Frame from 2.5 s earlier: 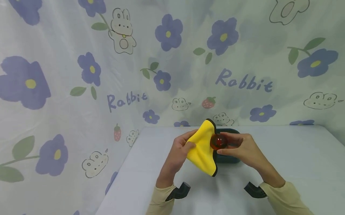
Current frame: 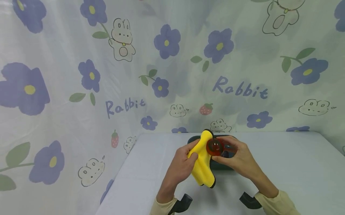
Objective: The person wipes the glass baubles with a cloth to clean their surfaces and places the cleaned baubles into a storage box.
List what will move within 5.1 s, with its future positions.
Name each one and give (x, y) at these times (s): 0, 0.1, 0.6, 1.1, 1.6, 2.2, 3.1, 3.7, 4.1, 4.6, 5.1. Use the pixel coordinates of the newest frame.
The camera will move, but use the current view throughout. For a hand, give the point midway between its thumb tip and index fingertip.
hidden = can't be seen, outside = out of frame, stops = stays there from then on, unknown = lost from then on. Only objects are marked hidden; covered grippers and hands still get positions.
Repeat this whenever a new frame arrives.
yellow cloth with black trim: (202, 159) (202, 158) (202, 158) (201, 163) (206, 164) (206, 165) (203, 160) (202, 160) (202, 163) (207, 164) (208, 165)
red glass bauble: (215, 148) (214, 148) (212, 153) (210, 156) (213, 150) (216, 147) (216, 150) (212, 156) (211, 155) (215, 151) (218, 147)
left hand: (195, 147) (195, 147) (196, 147) (197, 148) (200, 150) (200, 153) (196, 148) (198, 149) (197, 148) (200, 151) (201, 152)
right hand: (209, 149) (209, 150) (205, 155) (204, 156) (207, 151) (210, 147) (208, 152) (203, 158) (204, 156) (208, 152) (210, 147)

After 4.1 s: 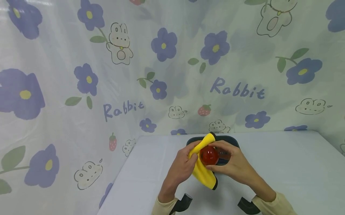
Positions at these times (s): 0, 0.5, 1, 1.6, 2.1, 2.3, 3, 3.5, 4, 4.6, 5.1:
yellow cloth with black trim: (200, 164) (205, 165) (206, 165) (204, 162) (203, 161) (202, 160) (202, 165) (207, 165) (207, 162) (205, 159) (203, 163)
red glass bauble: (209, 156) (213, 151) (216, 147) (216, 147) (214, 152) (213, 154) (211, 156) (214, 150) (217, 147) (215, 151) (211, 157)
right hand: (202, 156) (206, 152) (208, 148) (209, 148) (206, 154) (204, 157) (204, 156) (208, 151) (209, 148) (208, 154) (202, 159)

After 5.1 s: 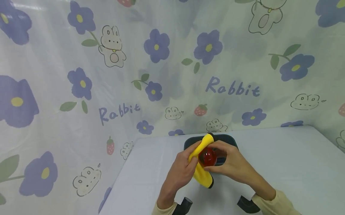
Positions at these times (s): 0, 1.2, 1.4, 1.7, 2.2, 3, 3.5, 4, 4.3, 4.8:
yellow cloth with black trim: (199, 164) (204, 165) (204, 164) (202, 163) (200, 160) (197, 165) (204, 166) (205, 167) (203, 165) (201, 162)
red glass bauble: (208, 157) (213, 147) (213, 147) (213, 147) (211, 151) (206, 158) (209, 151) (214, 145) (213, 146) (213, 150)
right hand: (199, 159) (206, 149) (206, 148) (206, 148) (204, 153) (198, 159) (203, 152) (207, 146) (206, 147) (205, 151)

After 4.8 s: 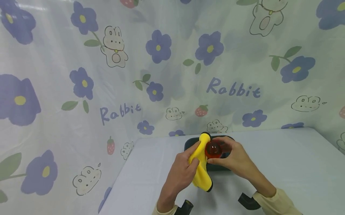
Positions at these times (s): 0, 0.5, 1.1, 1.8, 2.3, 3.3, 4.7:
red glass bauble: (213, 150) (210, 154) (208, 155) (214, 145) (215, 146) (210, 156) (213, 148)
right hand: (205, 151) (202, 155) (200, 156) (208, 146) (208, 146) (201, 157) (206, 149)

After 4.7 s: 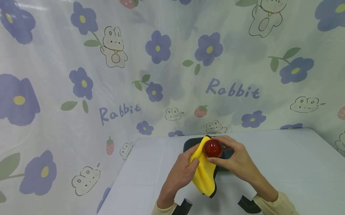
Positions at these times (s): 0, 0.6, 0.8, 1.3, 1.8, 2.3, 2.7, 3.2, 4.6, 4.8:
yellow cloth with black trim: (204, 167) (202, 165) (202, 165) (200, 162) (198, 163) (196, 167) (200, 167) (202, 168) (197, 162) (196, 162)
red glass bauble: (212, 149) (215, 147) (215, 147) (212, 152) (207, 158) (205, 158) (207, 153) (212, 149) (208, 154) (206, 156)
right hand: (205, 150) (208, 147) (208, 148) (205, 154) (198, 161) (199, 160) (202, 154) (205, 150) (201, 155) (198, 158)

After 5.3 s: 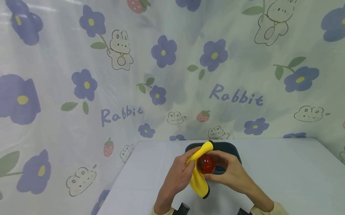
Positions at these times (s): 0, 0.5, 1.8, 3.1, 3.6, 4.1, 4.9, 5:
red glass bauble: (206, 164) (207, 162) (211, 158) (211, 157) (216, 152) (215, 155) (208, 165) (207, 166)
right hand: (199, 165) (202, 163) (204, 159) (204, 158) (210, 152) (207, 157) (200, 166) (199, 166)

